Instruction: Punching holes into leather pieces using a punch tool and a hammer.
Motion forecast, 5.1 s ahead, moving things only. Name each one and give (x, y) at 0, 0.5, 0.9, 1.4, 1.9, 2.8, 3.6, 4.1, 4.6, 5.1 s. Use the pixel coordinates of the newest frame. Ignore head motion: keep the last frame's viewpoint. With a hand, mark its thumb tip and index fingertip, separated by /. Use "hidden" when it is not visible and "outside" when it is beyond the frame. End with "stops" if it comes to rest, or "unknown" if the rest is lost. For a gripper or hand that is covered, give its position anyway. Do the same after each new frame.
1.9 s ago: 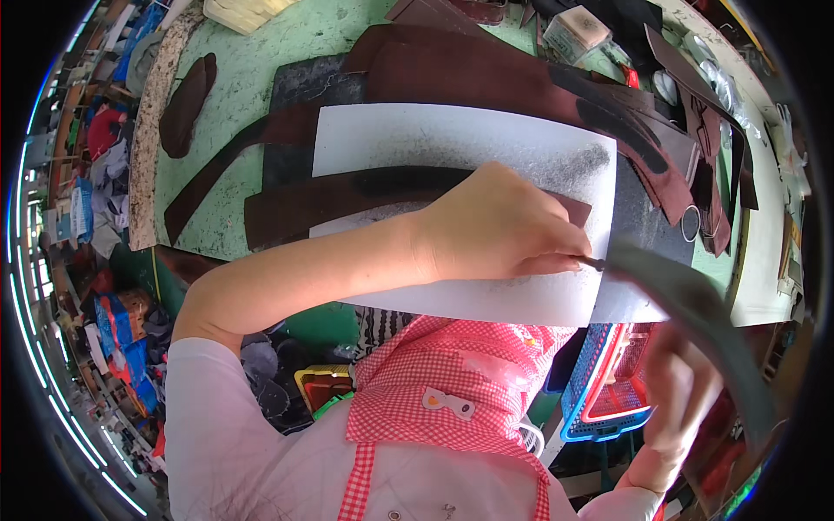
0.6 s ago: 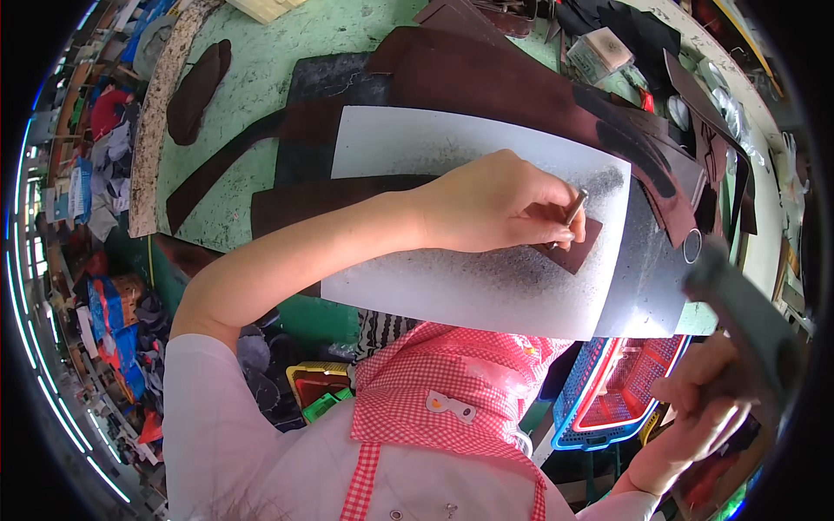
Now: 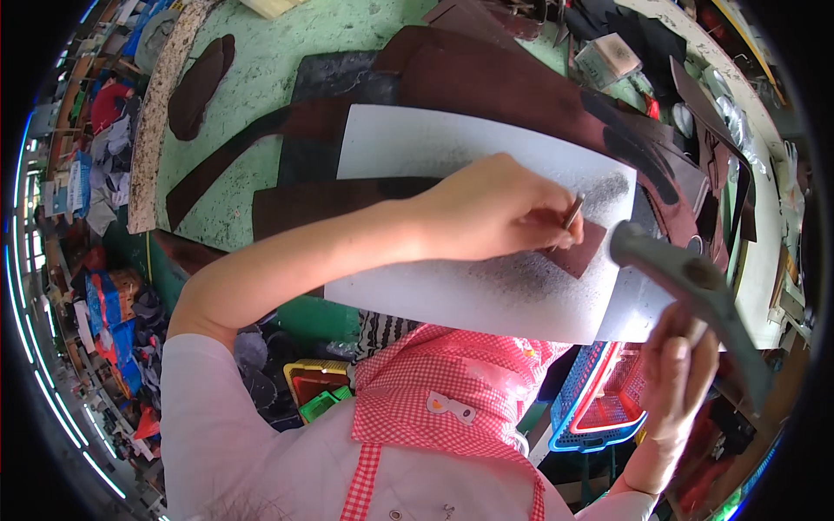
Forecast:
metal hammer with wooden handle: (695, 293) (710, 296) (710, 285) (773, 316) (754, 314) (765, 291) (563, 215) (681, 242) (680, 286) (698, 306)
thin metal hole punch: (571, 218) (564, 210) (553, 203) (562, 229) (560, 229) (536, 182) (518, 188) (635, 69) (585, 48) (564, 170)
curved brown leather strip: (391, 189) (391, 189) (391, 189) (391, 189) (391, 189) (391, 189) (358, 203) (421, 201) stops
left hand: (559, 247)/(568, 233) (555, 237)/(561, 228) (542, 234)/(548, 222) (548, 245)/(552, 231) (539, 243)/(552, 231) (531, 212)/(539, 207) (518, 215)/(526, 202) (639, 98)/(637, 92) (603, 57)/(605, 68) (578, 172)/(583, 170)
right hand: (682, 337)/(666, 321) (696, 346)/(671, 334) (691, 339)/(664, 323) (695, 447)/(680, 405) (716, 388)/(687, 346) (717, 388)/(684, 357) (567, 246)/(590, 221) (654, 260)/(658, 245) (661, 310)/(659, 310) (673, 337)/(662, 318)

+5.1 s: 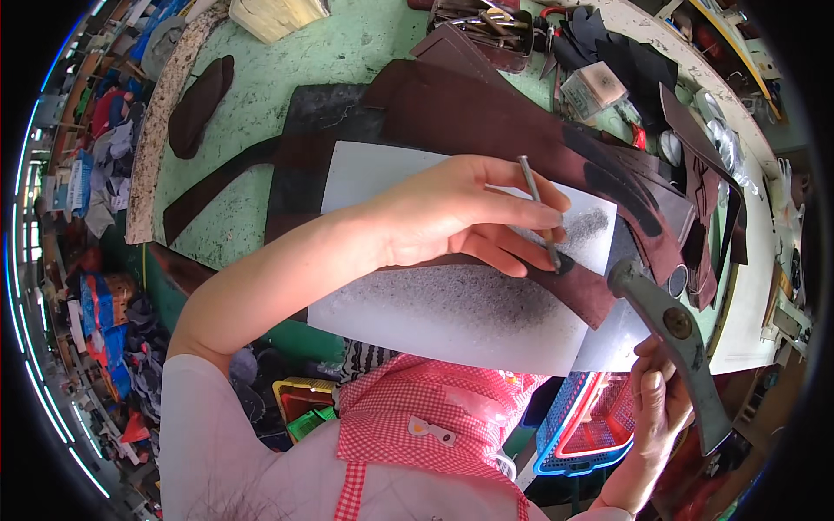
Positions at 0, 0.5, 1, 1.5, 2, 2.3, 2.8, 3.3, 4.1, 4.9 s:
metal hammer with wooden handle: (675, 339) (660, 340) (660, 321) (657, 322) (651, 314) (729, 346) (639, 293) (638, 288) (632, 277) (618, 272)
thin metal hole punch: (538, 208) (564, 243) hidden hidden hidden (562, 263) hidden hidden hidden hidden
left hand: (550, 211)/(558, 207) (555, 271)/(562, 261) (550, 289)/(560, 273) (548, 281)/(556, 270) (535, 274)/(546, 258) (537, 275)/(549, 262) (517, 274)/(528, 261) (508, 267)/(520, 253) (493, 259)/(504, 247) (475, 258)/(483, 247)
right hand: (647, 370)/(639, 350) (633, 373)/(637, 351) (646, 365)/(631, 352) (647, 367)/(638, 345) (638, 366)/(630, 343) (643, 398)/(633, 362) (640, 350)/(629, 322) (631, 346)/(622, 323) (634, 338)/(612, 320) (613, 336)/(597, 320)

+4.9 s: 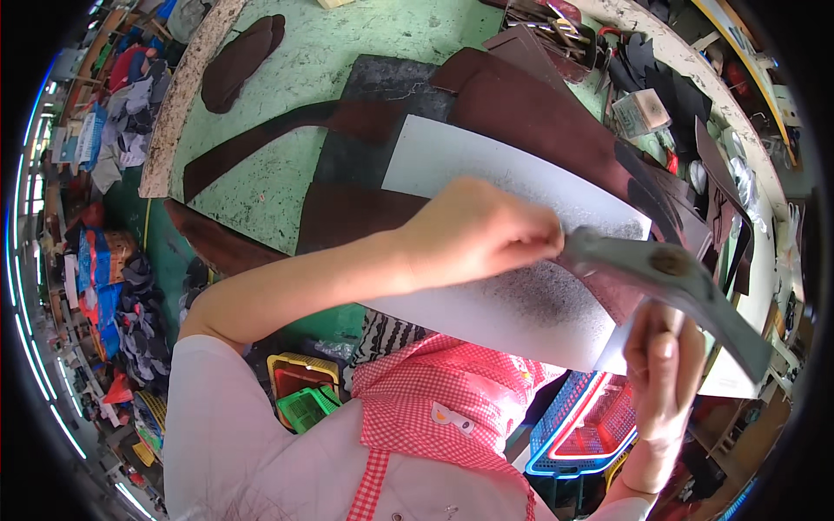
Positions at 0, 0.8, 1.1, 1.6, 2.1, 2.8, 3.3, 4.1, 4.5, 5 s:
metal hammer with wooden handle: (670, 279) (665, 263) (724, 294) (731, 293) (623, 254) (717, 271) (578, 240) (642, 316) (643, 305) (648, 305)
thin metal hole punch: hidden hidden (545, 231) (537, 234) (524, 224) (503, 211) (486, 204) (683, 104) (672, 100) (568, 202)
curved brown leather strip: (401, 211) (401, 211) (401, 211) (401, 211) (401, 211) (401, 211) (389, 196) (571, 254) stops
left hand: (529, 250)/(539, 240) (514, 247)/(521, 238) (523, 249)/(528, 235) (511, 252)/(514, 242) (507, 253)/(515, 237) (492, 242)/(495, 229) (487, 229)/(495, 219) (683, 115)/(676, 107) (678, 112)/(675, 103) (583, 217)/(580, 209)
right hand: (668, 331)/(640, 321) (663, 325)/(635, 293) (662, 337)/(648, 343) (695, 380)/(662, 332) (639, 320)/(612, 295) (696, 369)/(649, 345) (580, 261)/(599, 244) (627, 339)/(637, 334) (633, 333)/(635, 309) (632, 329)/(632, 314)

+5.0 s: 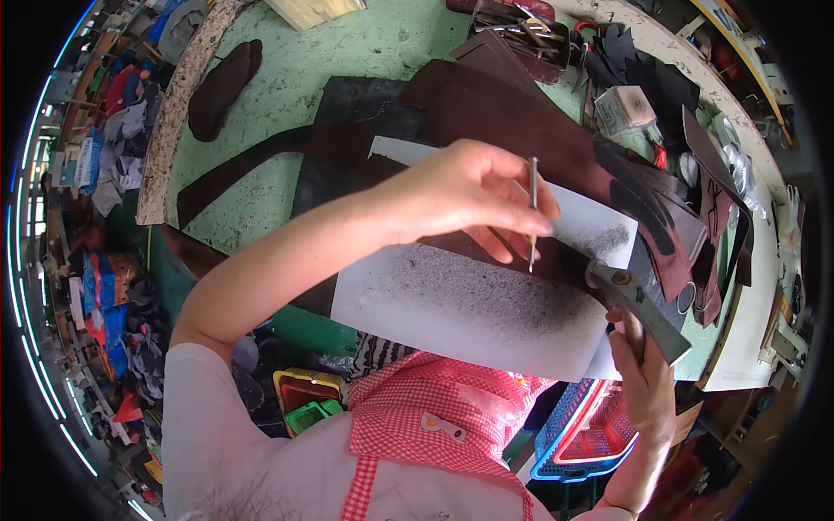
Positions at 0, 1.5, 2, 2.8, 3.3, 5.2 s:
metal hammer with wooden handle: (633, 307) (680, 299) (702, 304) (747, 309) (685, 302) (715, 264)
thin metal hole punch: (533, 212) (554, 234) (550, 232) (537, 232) hidden (480, 216)
left hand: (549, 227)/(548, 218) (547, 259)/(555, 248) (540, 260)/(548, 249) (530, 263)/(538, 250) (514, 262)/(523, 251) (478, 247)/(483, 235)
right hand: (617, 333)/(617, 318) (669, 361)/(659, 318) (692, 367)/(661, 348) (713, 399)/(665, 370) (640, 362)/(626, 348) (671, 379)/(640, 322)

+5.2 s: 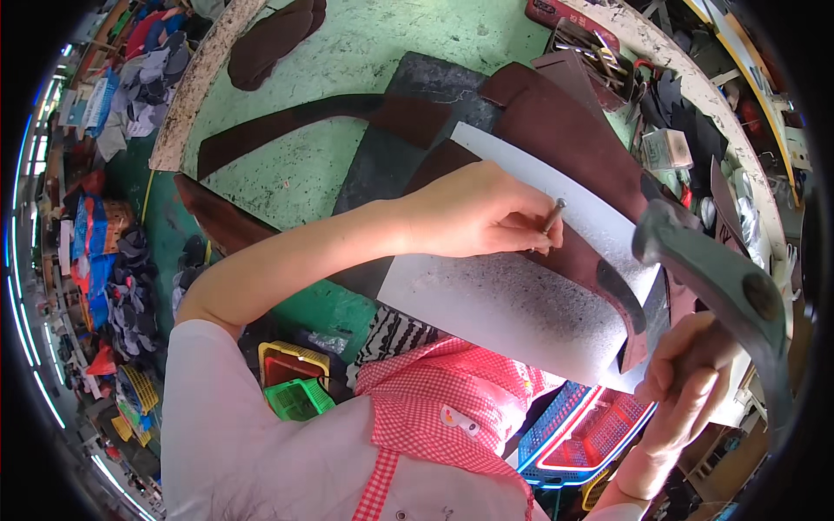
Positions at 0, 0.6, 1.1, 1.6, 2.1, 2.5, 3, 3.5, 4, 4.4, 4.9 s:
metal hammer with wooden handle: (740, 297) (688, 245) (674, 226) (783, 213) (657, 243) (696, 322) (679, 370) (677, 381) (690, 376) (729, 422) (719, 397)
thin metal hole punch: (550, 221) (573, 235) (272, 104) (625, 217) (464, 193) (693, 129) (676, 227) (649, 300) (642, 317) (651, 312) (644, 301)
curved brown leather strip: (554, 253) (559, 259) (339, 103) (323, 83) stops
curved brown leather strip: (610, 159) (610, 159) (610, 159) (616, 227) (500, 220) (543, 228) stops
left hand: (544, 250)/(549, 240) (555, 249)/(546, 242) (286, 120)/(288, 121) (610, 258)/(607, 251) (457, 223)/(446, 216) (694, 145)/(695, 137) (687, 240)/(678, 241) (640, 320)/(642, 315) (631, 326)/(637, 319) (639, 330)/(639, 316) (632, 318)/(635, 309)
right hand: (709, 375)/(673, 336) (663, 267)/(682, 252) (668, 260)/(684, 241) (694, 303)/(736, 292) (646, 269)/(662, 252) (682, 346)/(674, 338) (660, 395)/(666, 371) (655, 408)/(663, 383) (674, 404)/(667, 388) (696, 419)/(682, 416) (698, 421)/(677, 410)

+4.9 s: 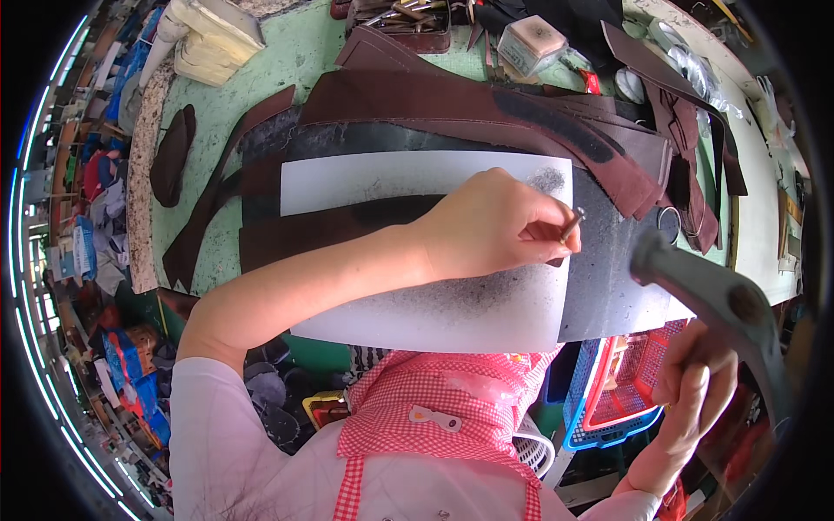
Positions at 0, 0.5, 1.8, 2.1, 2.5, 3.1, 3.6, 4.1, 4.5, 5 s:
metal hammer with wooden handle: (730, 310) (748, 306) (709, 291) (758, 281) (771, 275) (721, 264) (662, 275) (597, 266) (598, 274) (604, 255)
thin metal hole punch: (569, 228) (564, 227) (556, 237) (542, 215) (536, 204) (517, 192) (532, 243) outside (539, 16) (497, 184)
left hand: (559, 255)/(564, 242) (552, 250)/(558, 243) (532, 256)/(538, 237) (531, 238)/(537, 228) (528, 232)/(533, 222) (513, 221)/(519, 211) (507, 244)/(516, 228) (576, 13)/(572, 5) (556, 23)/(561, 30) (497, 214)/(503, 203)
right hand: (701, 360)/(677, 345) (695, 364)/(669, 350) (656, 356)/(659, 330) (709, 358)/(667, 326) (691, 405)/(685, 390) (678, 352)/(659, 326) (614, 333)/(637, 301) (586, 307)/(585, 284) (593, 310)/(595, 292) (601, 287)/(591, 269)

